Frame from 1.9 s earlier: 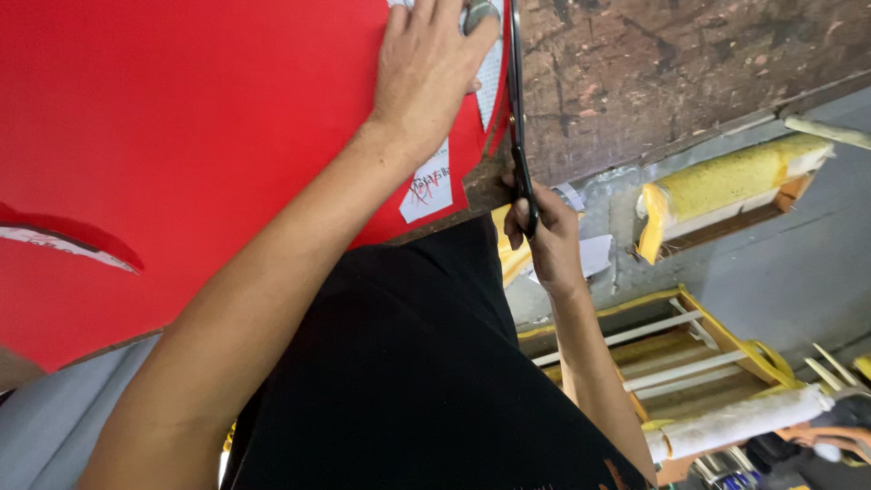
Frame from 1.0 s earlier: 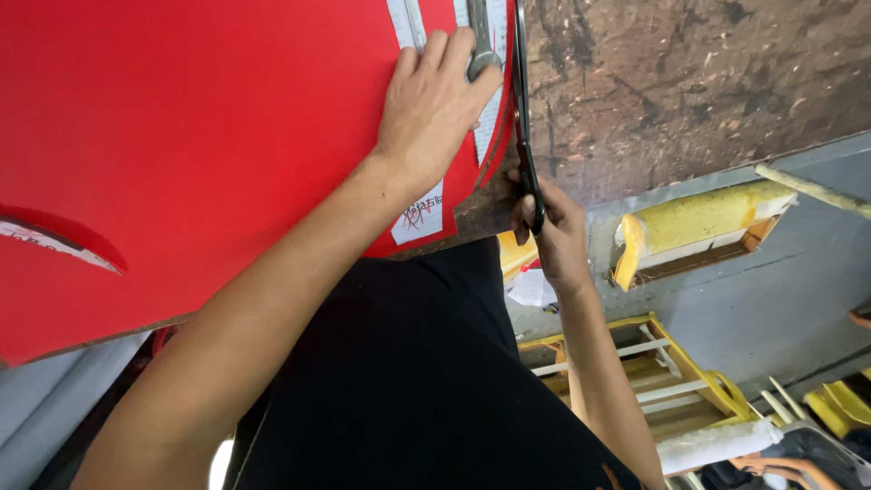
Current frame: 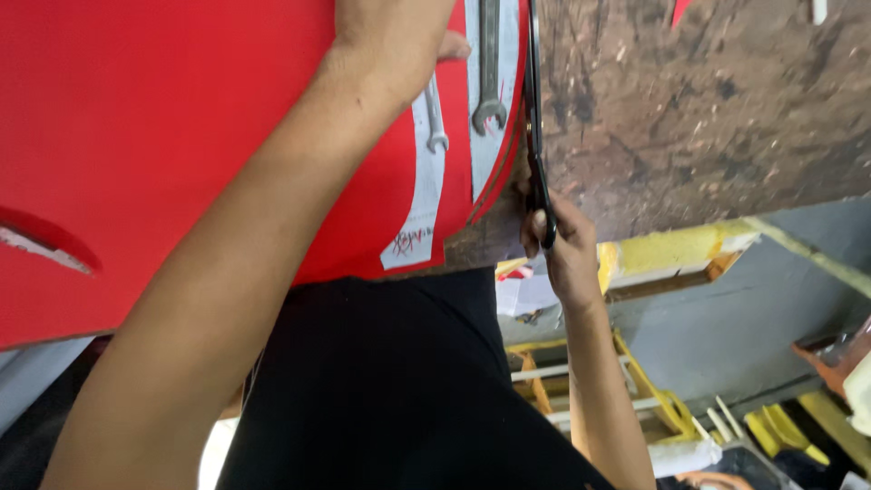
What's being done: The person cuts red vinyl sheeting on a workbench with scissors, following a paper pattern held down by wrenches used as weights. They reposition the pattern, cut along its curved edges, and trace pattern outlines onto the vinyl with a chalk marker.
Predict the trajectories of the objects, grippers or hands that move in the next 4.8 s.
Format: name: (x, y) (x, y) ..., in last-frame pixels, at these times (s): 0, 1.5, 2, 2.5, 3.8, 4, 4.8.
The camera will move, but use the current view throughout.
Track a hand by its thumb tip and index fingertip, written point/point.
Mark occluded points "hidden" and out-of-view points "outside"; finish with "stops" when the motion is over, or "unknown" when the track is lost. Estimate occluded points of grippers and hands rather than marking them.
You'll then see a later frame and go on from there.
black tailor scissors: (536, 143) (560, 87) (571, 54) (585, 28) outside outside outside
left hand: (467, 48)/(432, 12) (454, 57)/outside unknown
right hand: (535, 214)/(523, 189) (568, 160)/(553, 138) (587, 137)/(571, 116) (606, 106)/(589, 85) (599, 55)/(581, 32) (593, 58)/(573, 34) (511, 65)/(499, 50)

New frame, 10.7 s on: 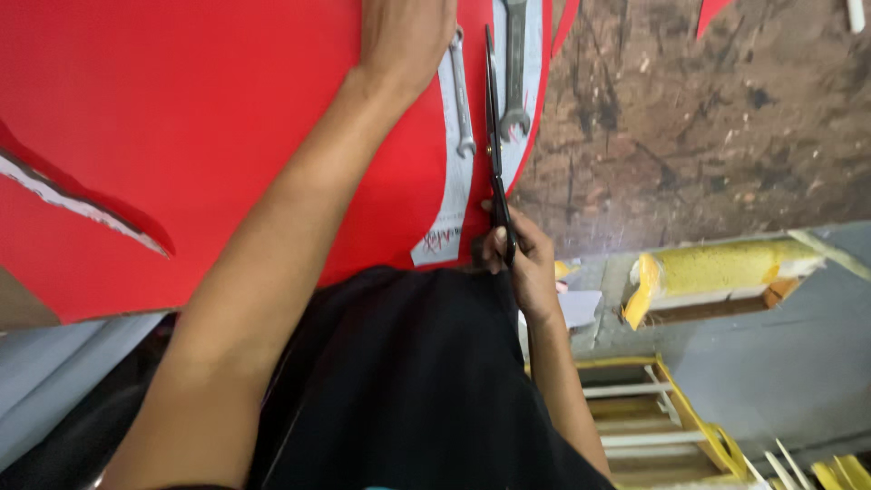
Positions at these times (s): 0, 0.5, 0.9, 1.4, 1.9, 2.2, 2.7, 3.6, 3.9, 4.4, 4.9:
black tailor scissors: (495, 163) (497, 146) (500, 128) (499, 113) (496, 95) (496, 71) (493, 55) (485, 24) (551, 75) (631, 127) (593, 58)
right hand: (495, 228)/(486, 206) (498, 217)/(490, 194) (501, 204)/(490, 181) (499, 191)/(491, 168) (497, 171)/(487, 152) (494, 155)/(487, 135) (489, 136)/(481, 118) (477, 107)/(468, 92) (530, 161)/(520, 140) (614, 191)/(599, 173) (622, 129)/(598, 118)

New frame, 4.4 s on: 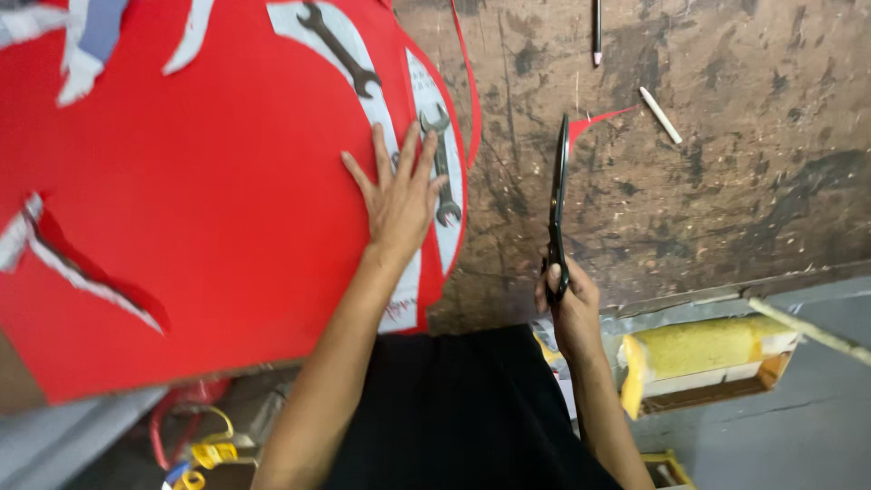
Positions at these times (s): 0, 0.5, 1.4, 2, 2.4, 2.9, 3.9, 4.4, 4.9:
black tailor scissors: (558, 215) (523, 167) (513, 127) (520, 118) (518, 110) (507, 105) (636, 227) (705, 139) (703, 99)
long thin red vinyl strip: (472, 84) (472, 84) (472, 84) (472, 84) (472, 84) (472, 84) (515, 177) (530, 210) (374, 398)
left hand: (440, 180)/(430, 135) (419, 114)/(413, 83) (453, 109)/(430, 76) (458, 111)/(434, 78) stops
right hand: (552, 266)/(541, 253) (549, 217)/(532, 210) (564, 181)/(546, 175) (575, 170)/(559, 164) (575, 161)/(560, 154) (565, 160)/(551, 152) (647, 284)/(629, 271) (683, 186)/(676, 180) (638, 147)/(649, 115)

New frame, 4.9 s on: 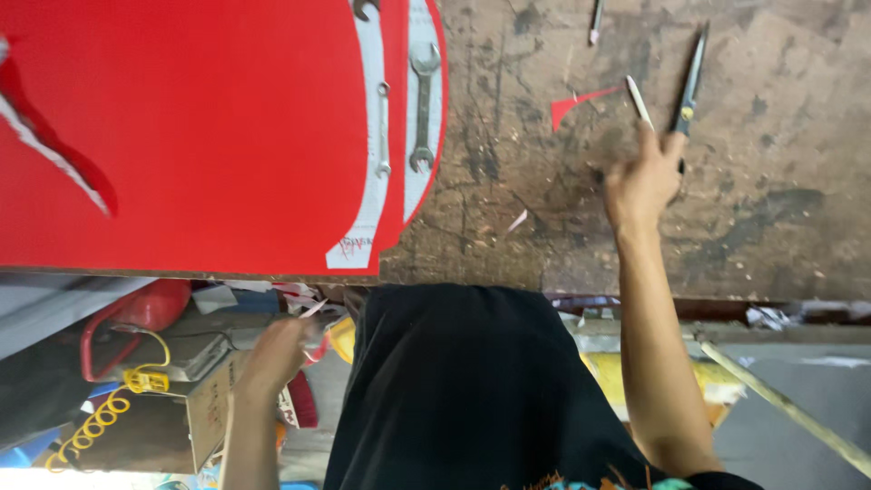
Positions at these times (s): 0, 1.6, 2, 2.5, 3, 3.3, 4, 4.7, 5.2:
black tailor scissors: (687, 109) (674, 140) stops
large steel open-ended wrench: (423, 109) (267, 96) (267, 113) stops
leaf-shaped paper pattern: (431, 102) hidden (492, 131) (550, 118) (613, 104) stops
leaf-shaped red vinyl piece: (444, 102) (444, 102) (422, 110) (470, 122) (466, 128) (467, 132) stops
white chalk marker: (638, 103) hidden (526, 83) (522, 126) (519, 167) (517, 188) (467, 172) (459, 176) (480, 179)
left hand: (316, 340)/(320, 330) (303, 114)/(299, 85) (429, 176)/(433, 148) (496, 208)/(519, 158) (468, 216)/(475, 128) (456, 204)/(471, 116) (453, 204)/(474, 116) stops

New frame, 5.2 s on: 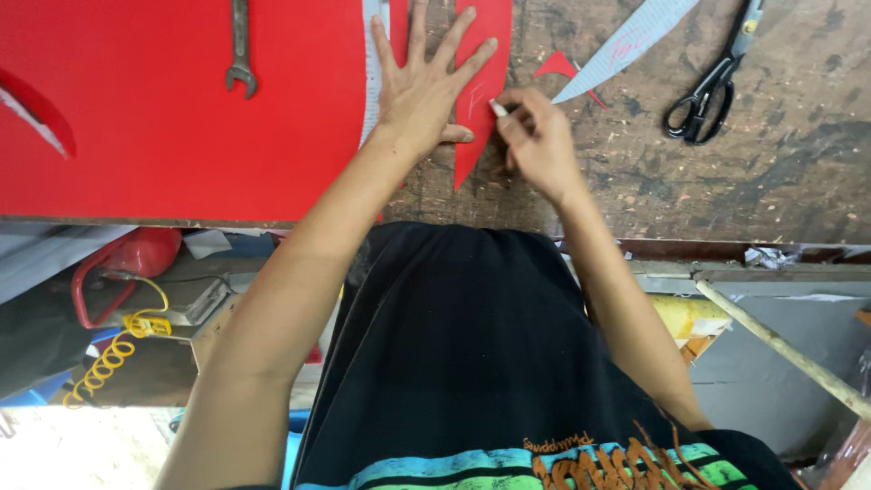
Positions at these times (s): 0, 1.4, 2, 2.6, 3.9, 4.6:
leaf-shaped paper pattern: (645, 24) (645, 24) (645, 24) (645, 24) (638, 3) (648, 9)
leaf-shaped red vinyl piece: (486, 54) (485, 65) (484, 59) (471, 36) hidden hidden
white chalk marker: (499, 110) (468, 154) (546, 145) (546, 140) (542, 139) (541, 132)
left hand: (463, 142)/(493, 35) (451, 162)/(491, 38) (479, 119)/outside (455, 84)/(469, 10) (586, 73)/(639, 10) (605, 57)/outside
right hand: (502, 120)/(498, 108) (477, 156)/(472, 151) (543, 154)/(546, 132) (543, 148)/(555, 125) (533, 128)/(543, 122) (538, 122)/(547, 115)

